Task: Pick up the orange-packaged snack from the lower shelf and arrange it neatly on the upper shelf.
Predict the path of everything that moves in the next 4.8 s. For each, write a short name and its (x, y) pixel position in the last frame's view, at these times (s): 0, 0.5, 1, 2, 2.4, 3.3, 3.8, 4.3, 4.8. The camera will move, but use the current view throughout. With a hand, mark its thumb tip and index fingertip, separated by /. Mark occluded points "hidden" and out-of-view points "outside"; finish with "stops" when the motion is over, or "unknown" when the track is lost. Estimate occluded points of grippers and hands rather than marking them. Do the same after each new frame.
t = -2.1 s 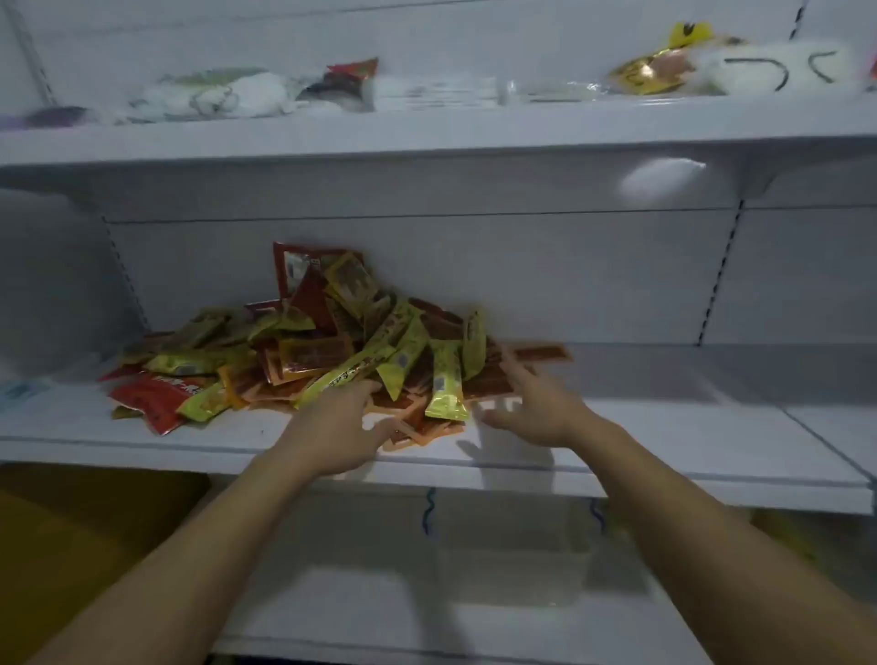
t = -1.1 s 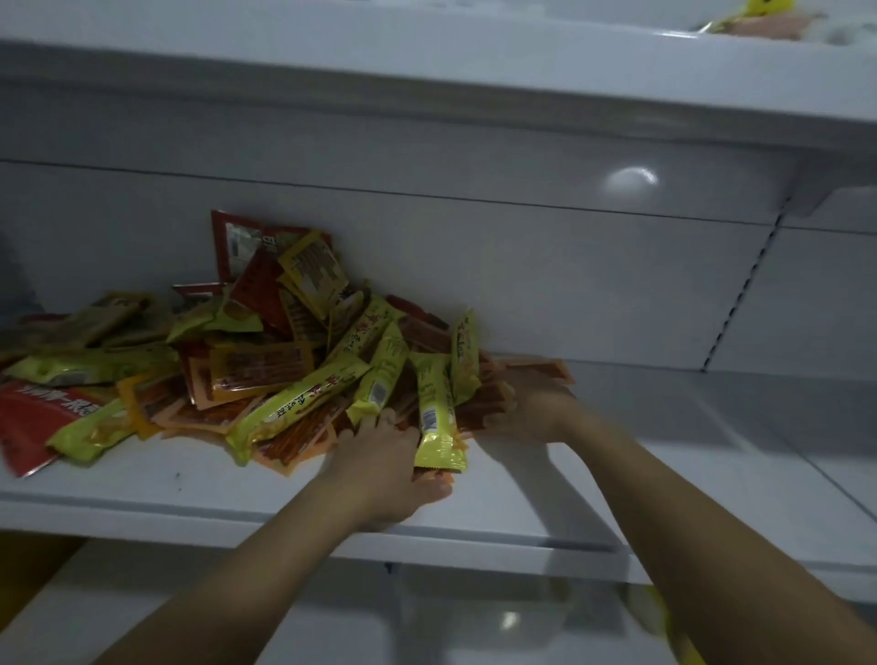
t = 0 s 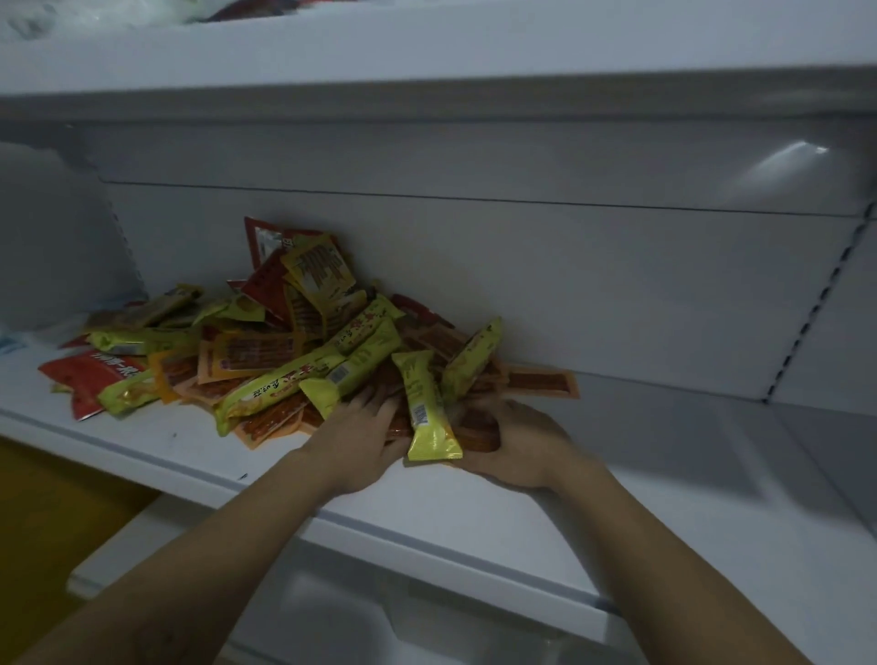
orange snack packet: (476, 429) (501, 448) (543, 458) (520, 380) (491, 400) (463, 394) (474, 386) (407, 370) (426, 376)
yellow-green snack bar: (426, 406) (441, 426) (453, 423) (476, 427) stops
yellow-green snack bar: (471, 359) (471, 359) (471, 359) (471, 359) (471, 359) (471, 359) (471, 359) (483, 360) (503, 357)
left hand: (411, 434)/(404, 396) (425, 469)/(420, 436) (421, 452)/(406, 430) (438, 445)/(431, 407) (440, 431)/(431, 393) (428, 459)/(394, 420) (434, 445)/(405, 425) (354, 367)/(326, 352) (358, 362)/(336, 345)
right hand: (447, 457)/(465, 407) (470, 476)/(496, 428) (511, 475)/(552, 464) (483, 408)/(537, 391) (469, 429)/(507, 403) (450, 430)/(482, 385) (463, 426)/(485, 403) (390, 397)/(433, 384) (405, 406)/(447, 392)

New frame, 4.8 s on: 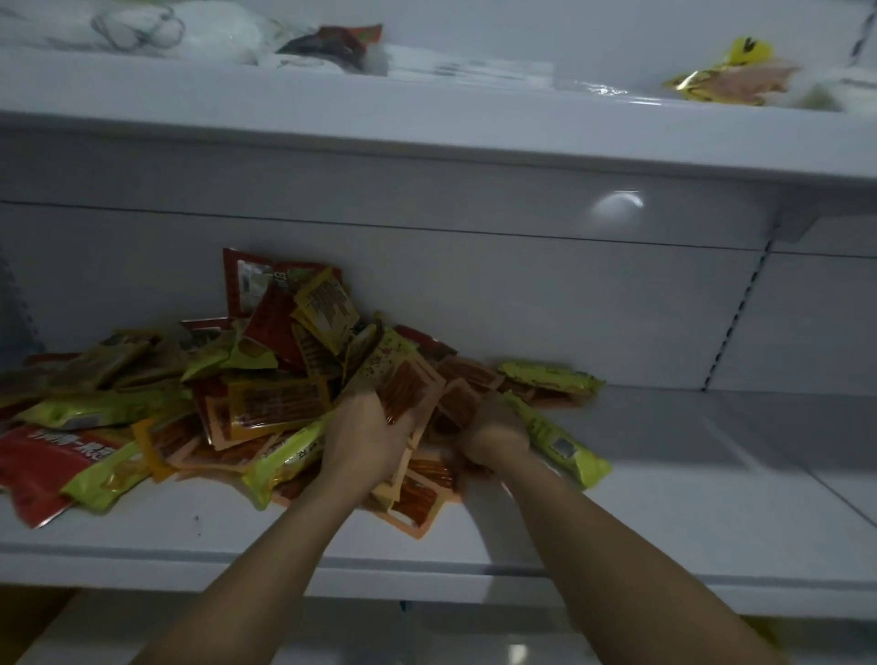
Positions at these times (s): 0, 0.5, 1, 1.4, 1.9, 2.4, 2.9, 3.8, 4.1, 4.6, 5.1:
orange snack packet: (406, 391) (413, 380) (442, 349) (666, 341) outside outside outside outside outside outside outside
orange snack packet: (459, 404) (492, 386) (528, 365) (823, 371) outside outside outside outside outside outside outside
orange snack packet: hidden (441, 413) (487, 377) (702, 369) outside outside outside outside outside outside outside
orange snack packet: hidden hidden (452, 435) (716, 435) outside outside outside outside outside outside outside
orange snack packet: hidden hidden (546, 463) (839, 478) outside outside outside outside hidden hidden hidden
left hand: (419, 400)/(382, 384) (437, 385)/(388, 365) (473, 353)/(440, 348) (712, 345)/(654, 345) outside outside outside outside outside outside outside
right hand: (446, 438)/(479, 417) (438, 449)/(480, 409) (510, 398)/(529, 394) (781, 379)/(822, 380) outside outside outside outside outside outside outside

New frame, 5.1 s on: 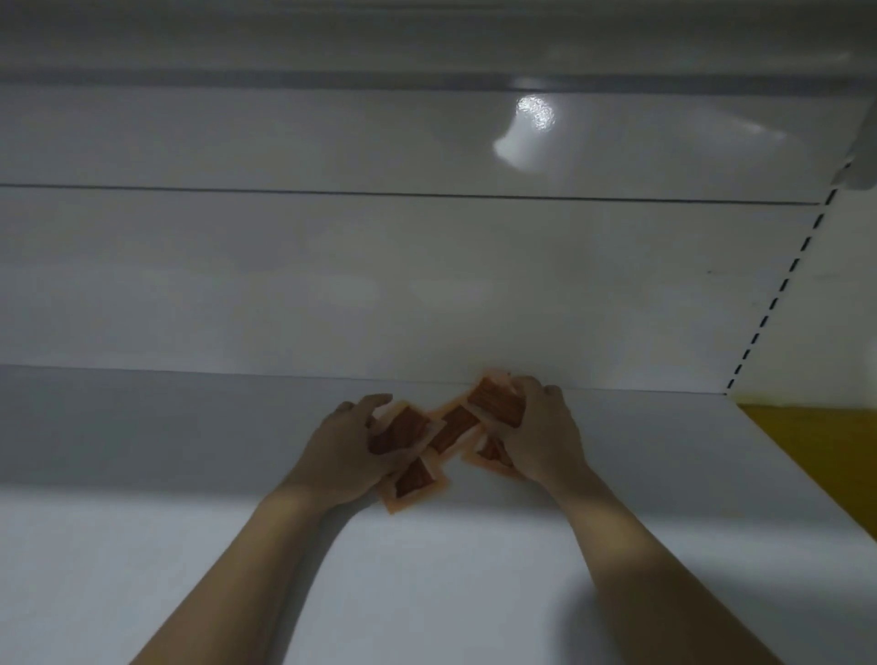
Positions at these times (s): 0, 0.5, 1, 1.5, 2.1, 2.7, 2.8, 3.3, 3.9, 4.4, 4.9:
orange snack packet: (400, 431) (386, 397) (353, 412) (334, 402) stops
orange snack packet: (497, 402) (495, 403) (441, 368) (380, 409) (394, 408) (381, 402) stops
orange snack packet: (454, 426) (454, 426) (454, 426) (445, 439) (446, 415) (411, 411) stops
orange snack packet: (412, 480) (412, 480) (412, 480) (412, 480) (412, 480) (412, 480) (412, 480) (412, 480) (372, 510) (299, 493) (298, 488)
orange snack packet: (491, 454) (491, 454) hidden hidden hidden (487, 430) (480, 432) (467, 414) stops
orange snack packet: hidden hidden hidden hidden hidden hidden hidden (561, 436) (564, 488) (373, 531) (342, 499)
left hand: (421, 447)/(393, 393) (393, 400)/(392, 389) (352, 423)/(355, 392) (363, 429)/(380, 408) (379, 446)/(397, 410) (404, 440)/(418, 410) (407, 439)/(417, 412) (401, 438)/(418, 411) (394, 506)/(381, 499) (295, 500)/(319, 477) (288, 496)/(316, 473)
right hand: (483, 418)/(508, 386) (487, 425)/(513, 413) (422, 379)/(452, 384) (420, 407)/(445, 388) (425, 431)/(428, 395) (503, 396)/(512, 399) (499, 407)/(512, 397) (449, 430)/(444, 404) (544, 476)/(527, 430) (377, 473)/(365, 447) (335, 513)/(345, 479)

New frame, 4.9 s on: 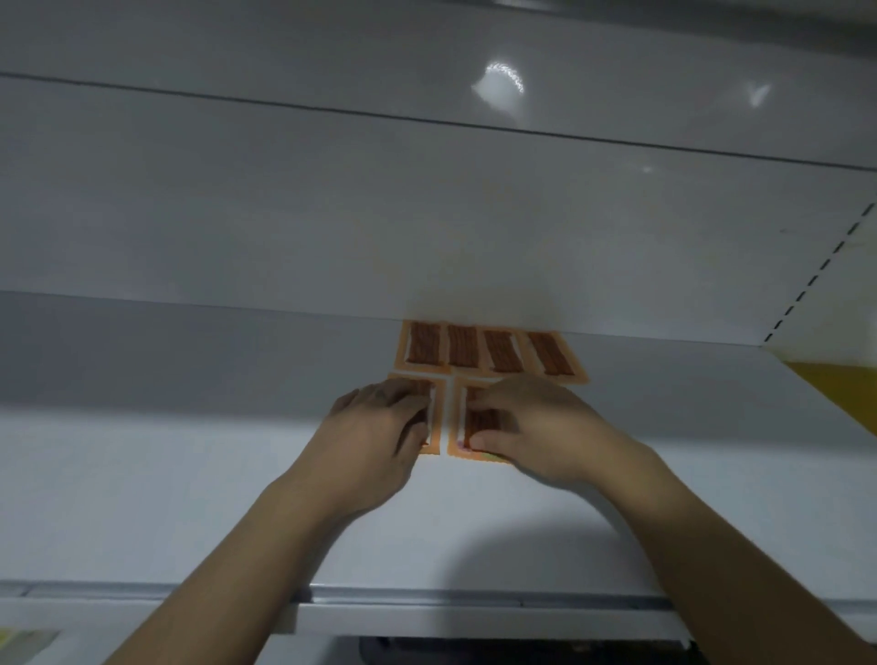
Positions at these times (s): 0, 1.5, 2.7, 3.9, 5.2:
left hand: (418, 420)/(433, 401) outside outside outside outside
right hand: (465, 435)/(458, 407) outside outside outside outside

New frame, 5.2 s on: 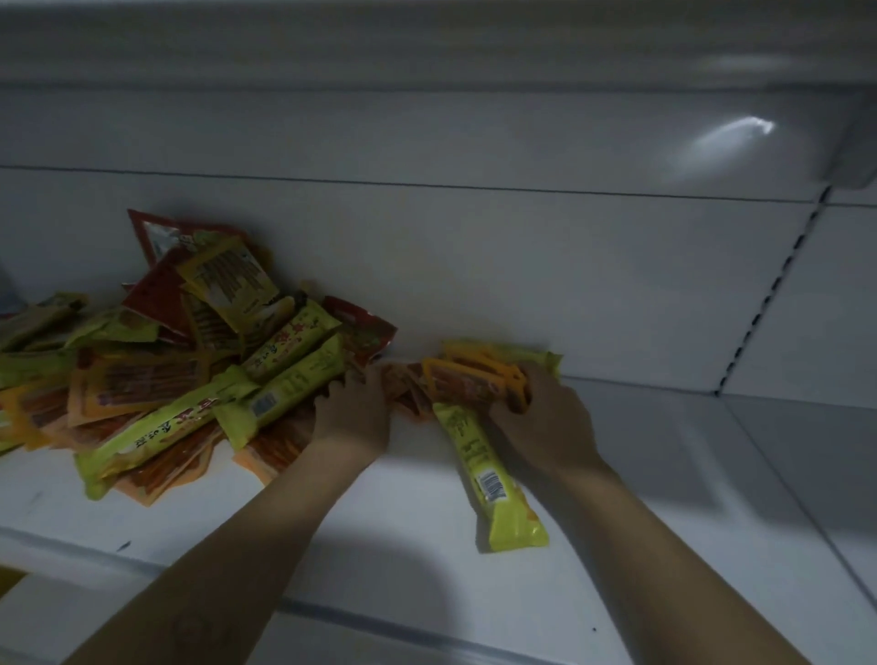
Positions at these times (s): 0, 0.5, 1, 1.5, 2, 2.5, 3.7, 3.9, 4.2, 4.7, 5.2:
orange snack packet: hidden hidden (449, 340) (498, 330) (664, 430) outside outside outside outside outside outside
bunch of orange snack packets: (474, 380) (485, 367) (515, 343) (573, 338) (789, 457) outside outside outside outside outside outside
left hand: (380, 402)/(366, 359) (374, 375)/(379, 340) (449, 353)/(439, 320) (506, 331)/(485, 318) (652, 420)/(631, 423) outside outside outside outside outside outside
right hand: (494, 400)/(501, 374) (504, 381)/(511, 389) (534, 359)/(535, 348) (597, 363)/(611, 379) (803, 481)/(811, 492) outside outside outside outside outside outside

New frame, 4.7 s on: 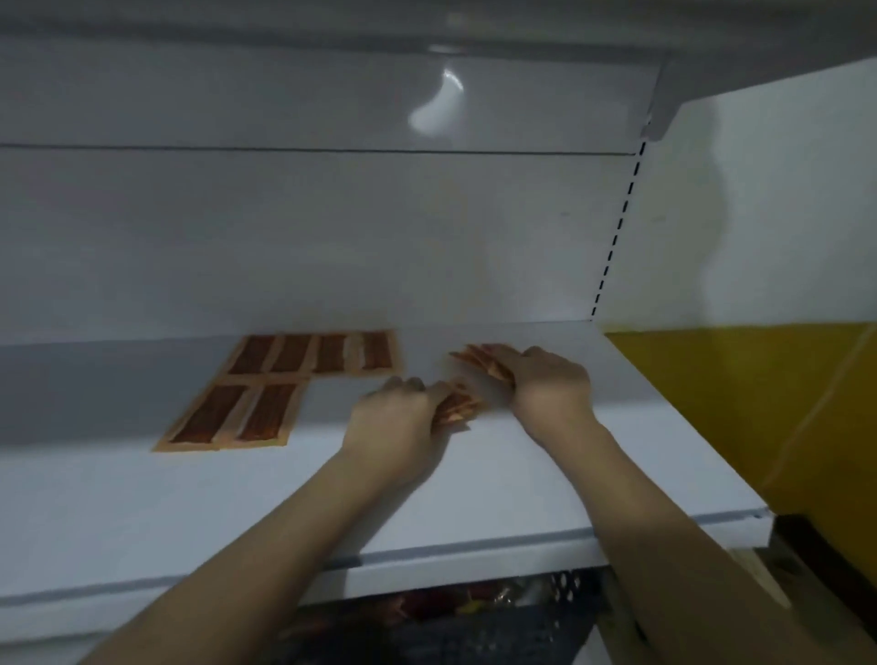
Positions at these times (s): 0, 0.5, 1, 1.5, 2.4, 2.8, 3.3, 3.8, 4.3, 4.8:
orange snack packet: (455, 403) (441, 420) (328, 377) (344, 423) (330, 413) stops
orange snack packet: hidden hidden (379, 445) (409, 438) (378, 404) stops
orange snack packet: hidden hidden hidden hidden hidden (432, 395) (443, 406) (436, 417) (428, 476) (290, 521)
orange snack packet: hidden hidden (437, 450) (437, 450) (437, 450) (437, 450) (437, 450) (470, 450) (504, 470) (389, 531)
bunch of orange snack packets: (486, 362) (466, 367) (520, 380) stops
left hand: (469, 416)/(449, 384) (446, 443)/(443, 385) (341, 389)/(328, 376) (338, 435)/(337, 406) (324, 434)/(328, 419) (395, 433)/(389, 408) (392, 435)/(390, 416) (458, 468)/(450, 405) (462, 515)/(443, 494) (319, 576)/(323, 512)
right hand: (506, 381)/(490, 349) (452, 375)/(450, 322) (372, 369)/(366, 350) (384, 416)/(393, 379) (368, 415)/(375, 386) (449, 394)/(444, 383) (453, 416)/(453, 424) (454, 437)/(452, 425) (474, 471)/(476, 456) (347, 598)/(352, 494)

